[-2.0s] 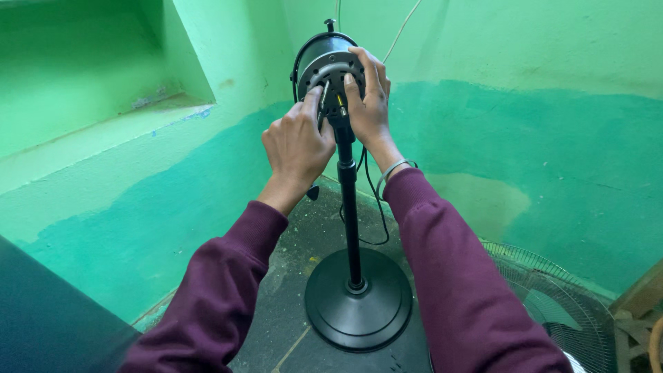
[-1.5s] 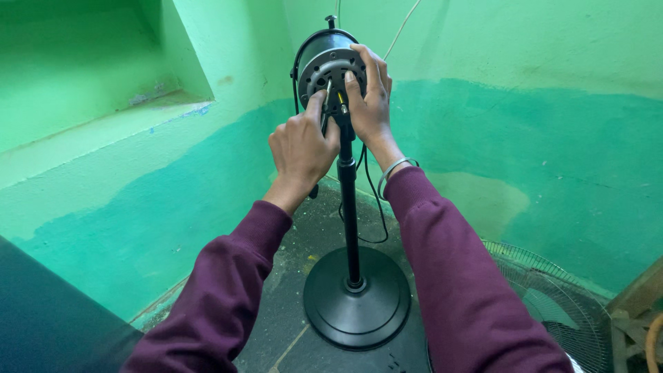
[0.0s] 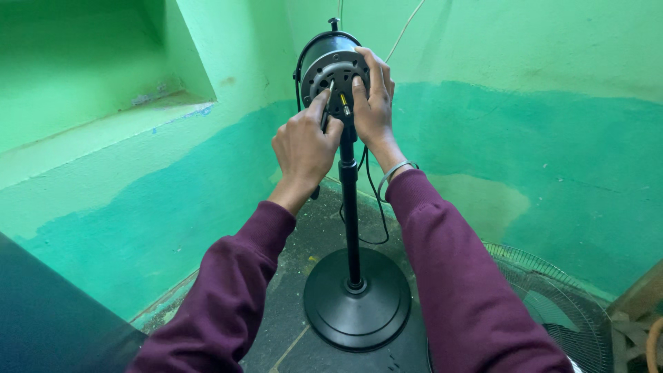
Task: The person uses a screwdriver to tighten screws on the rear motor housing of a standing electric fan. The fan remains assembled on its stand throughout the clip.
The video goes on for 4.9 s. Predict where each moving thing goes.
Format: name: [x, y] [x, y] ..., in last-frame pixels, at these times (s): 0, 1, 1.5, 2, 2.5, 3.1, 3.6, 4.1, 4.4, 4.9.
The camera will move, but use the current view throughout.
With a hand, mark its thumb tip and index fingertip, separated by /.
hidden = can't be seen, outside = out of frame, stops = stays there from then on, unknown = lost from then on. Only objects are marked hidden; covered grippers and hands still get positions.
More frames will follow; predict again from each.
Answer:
black-handled screwdriver: [324, 114] [345, 114] [366, 106] [359, 106] [358, 106] [360, 102] [359, 98] [365, 99] stops
left hand: [334, 120]/[325, 90] [353, 124]/[338, 119] [337, 100]/[329, 44] [328, 93]/[344, 35] [326, 80]/[333, 42] [321, 78]/[337, 37] [321, 76]/[336, 39] [324, 81]/[333, 44] [324, 83]/[331, 45] [327, 85]/[331, 45]
right hand: [356, 82]/[359, 51] [357, 113]/[359, 122] [364, 102]/[360, 98] [353, 108]/[352, 85] [353, 109]/[354, 87] [352, 101]/[351, 81] [342, 95]/[345, 73] [351, 101]/[352, 81] [352, 100]/[353, 84] [360, 107]/[362, 88]

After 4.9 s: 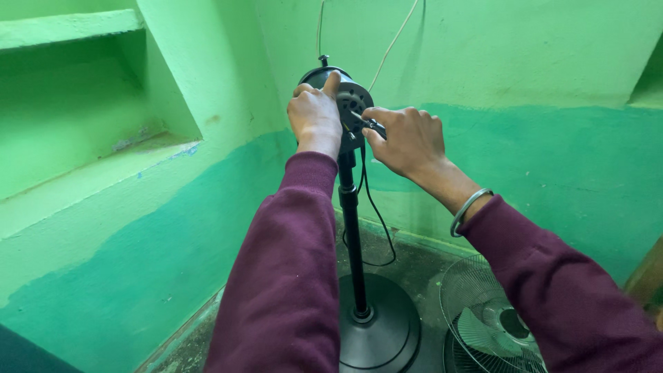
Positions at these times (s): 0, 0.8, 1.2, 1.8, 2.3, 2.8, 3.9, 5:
black-handled screwdriver: [373, 125] [363, 123] [360, 119] [367, 128] [367, 127] [377, 122] [368, 126] [371, 128]
right hand: [365, 134]/[364, 116] [356, 129]/[352, 108] [355, 119]/[350, 108] [357, 129]/[354, 112] [354, 127]/[351, 109] [370, 124]/[366, 107] [357, 129]/[355, 107] [364, 131]/[362, 112]

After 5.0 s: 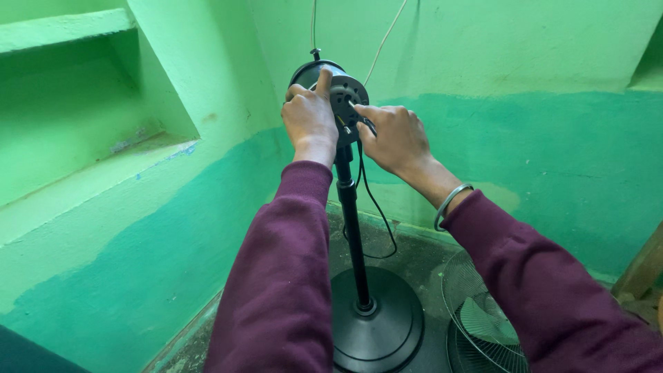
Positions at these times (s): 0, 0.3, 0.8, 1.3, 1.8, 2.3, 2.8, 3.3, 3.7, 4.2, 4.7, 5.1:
left hand: [314, 105]/[319, 68] [314, 106]/[319, 68] [312, 105]/[319, 67] [313, 107]/[318, 70] [313, 107]/[317, 69] [312, 107]/[318, 68] [313, 107]/[318, 69] [313, 106]/[316, 68] [318, 104]/[322, 65] [316, 122]/[320, 78] [313, 105]/[322, 77] [314, 108]/[320, 75]

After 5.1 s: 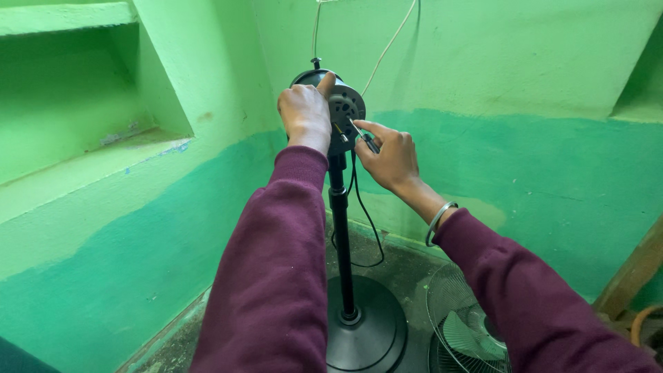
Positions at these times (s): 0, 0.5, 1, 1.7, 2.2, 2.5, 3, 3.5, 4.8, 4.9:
left hand: [312, 114]/[320, 83] [314, 113]/[322, 78] [319, 115]/[320, 81] [319, 111]/[319, 71] stops

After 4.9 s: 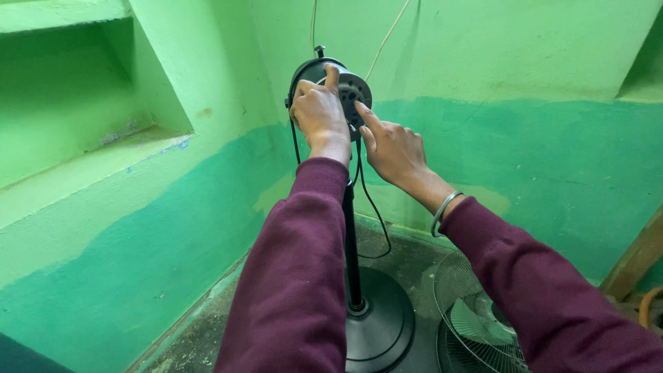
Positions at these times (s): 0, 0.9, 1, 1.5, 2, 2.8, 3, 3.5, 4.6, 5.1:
right hand: [362, 130]/[360, 100] [366, 126]/[372, 105] [364, 126]/[368, 113] [371, 128]/[371, 114] [371, 129]/[367, 104] [364, 137]/[363, 109] [366, 135]/[365, 108] [364, 131]/[364, 109] [371, 133]/[370, 116] [371, 130]/[370, 111]

